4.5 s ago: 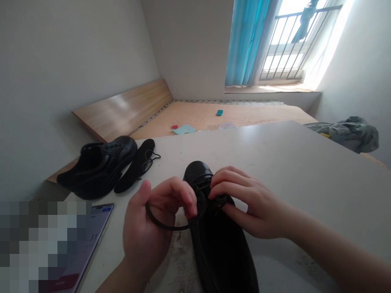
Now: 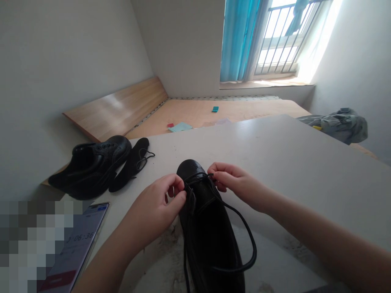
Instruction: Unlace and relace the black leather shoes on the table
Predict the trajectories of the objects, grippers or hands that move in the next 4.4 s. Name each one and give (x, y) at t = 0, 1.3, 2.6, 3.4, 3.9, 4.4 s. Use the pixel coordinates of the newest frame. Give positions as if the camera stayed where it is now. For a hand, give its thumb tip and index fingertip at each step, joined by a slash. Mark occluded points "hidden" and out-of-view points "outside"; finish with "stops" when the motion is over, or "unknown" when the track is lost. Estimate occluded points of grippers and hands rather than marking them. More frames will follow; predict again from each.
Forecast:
black shoelace: (214, 191) (212, 167) (202, 168) (206, 168) (201, 142) (189, 153)
left hand: (185, 191)/(182, 196) (186, 185)/(185, 175) (185, 187)/(190, 177) (181, 176)/(184, 184) (129, 164)/(128, 183) (147, 163)/(153, 168)
right hand: (211, 176)/(214, 183) (235, 134)/(231, 163) (212, 170)/(213, 177) (228, 150)/(225, 163) (275, 116)/(267, 115) (228, 158)/(220, 141)

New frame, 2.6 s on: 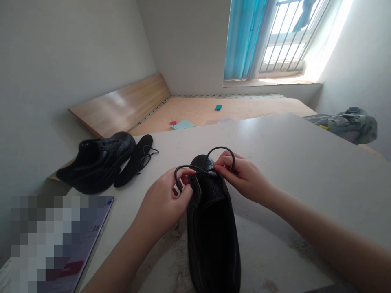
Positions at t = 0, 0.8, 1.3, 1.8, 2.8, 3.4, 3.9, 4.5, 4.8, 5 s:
black shoelace: (206, 165) (212, 165) (207, 138) (194, 149) (214, 159) (202, 189) (194, 188) (156, 186) (161, 189) (160, 182)
left hand: (189, 184)/(194, 174) (187, 172)/(189, 180) (135, 158)/(135, 178) (152, 159)/(158, 164) (191, 174)/(198, 178) (206, 192)/(209, 213) (202, 187)/(214, 193) (144, 168)/(148, 154) (158, 173)/(154, 166) (162, 180)/(153, 173)
right hand: (217, 167)/(217, 174) (235, 147)/(231, 160) (283, 113)/(276, 111) (233, 155)/(225, 139) (230, 156)/(234, 154) (215, 210)/(191, 169) (213, 215)/(201, 156) (216, 180)/(202, 171) (215, 183)/(202, 174) (215, 183)/(203, 177)

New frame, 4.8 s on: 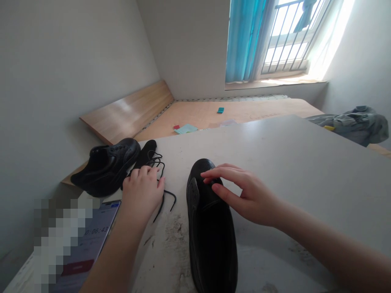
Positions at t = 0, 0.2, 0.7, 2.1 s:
black shoelace: (164, 192) (163, 186) (164, 165) (164, 173)
left hand: (162, 177)/(158, 170) (165, 184)/(158, 177) (160, 175)/(167, 163) (190, 205)/(188, 181)
right hand: (214, 187)/(202, 178) (213, 186)/(203, 181) (214, 187)/(202, 183) (212, 199)/(207, 199)

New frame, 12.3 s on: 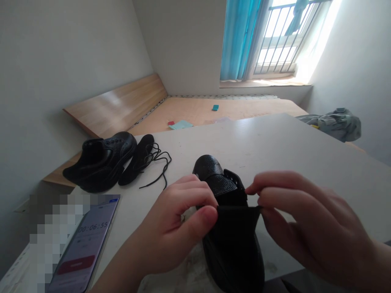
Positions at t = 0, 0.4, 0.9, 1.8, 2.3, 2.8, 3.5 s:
black leather shoe: (227, 224) (227, 224) (227, 224) (227, 224) (227, 224) (222, 220) (162, 152)
black insole: (235, 220) (233, 192) (225, 181) (200, 162) (145, 154) (144, 154) (134, 151)
left hand: (218, 207)/(215, 227) (219, 203)/(215, 214) (192, 168)/(192, 165) (183, 188)/(193, 188) (134, 174)/(128, 172) (169, 174)/(170, 164) (146, 165)/(146, 151)
right hand: (262, 206)/(253, 207) (252, 161)/(248, 157) (222, 188)/(229, 193) (231, 127)/(210, 116) (225, 149)/(218, 139) (239, 270)/(247, 272) (162, 175)/(166, 161)

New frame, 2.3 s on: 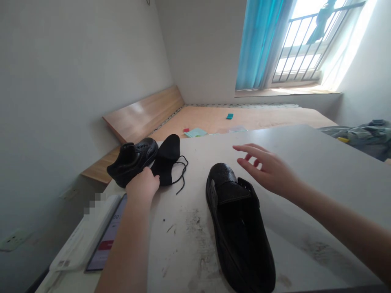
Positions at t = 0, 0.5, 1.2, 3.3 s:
black leather shoe: (237, 224) (236, 222) (183, 158) (188, 149)
left hand: (157, 175)/(152, 174) (187, 179)/(187, 169) (167, 169)/(168, 157) unknown
right hand: (241, 160)/(234, 150) (251, 270)/(259, 274) (181, 178)/(185, 166) (287, 156)/(267, 142)

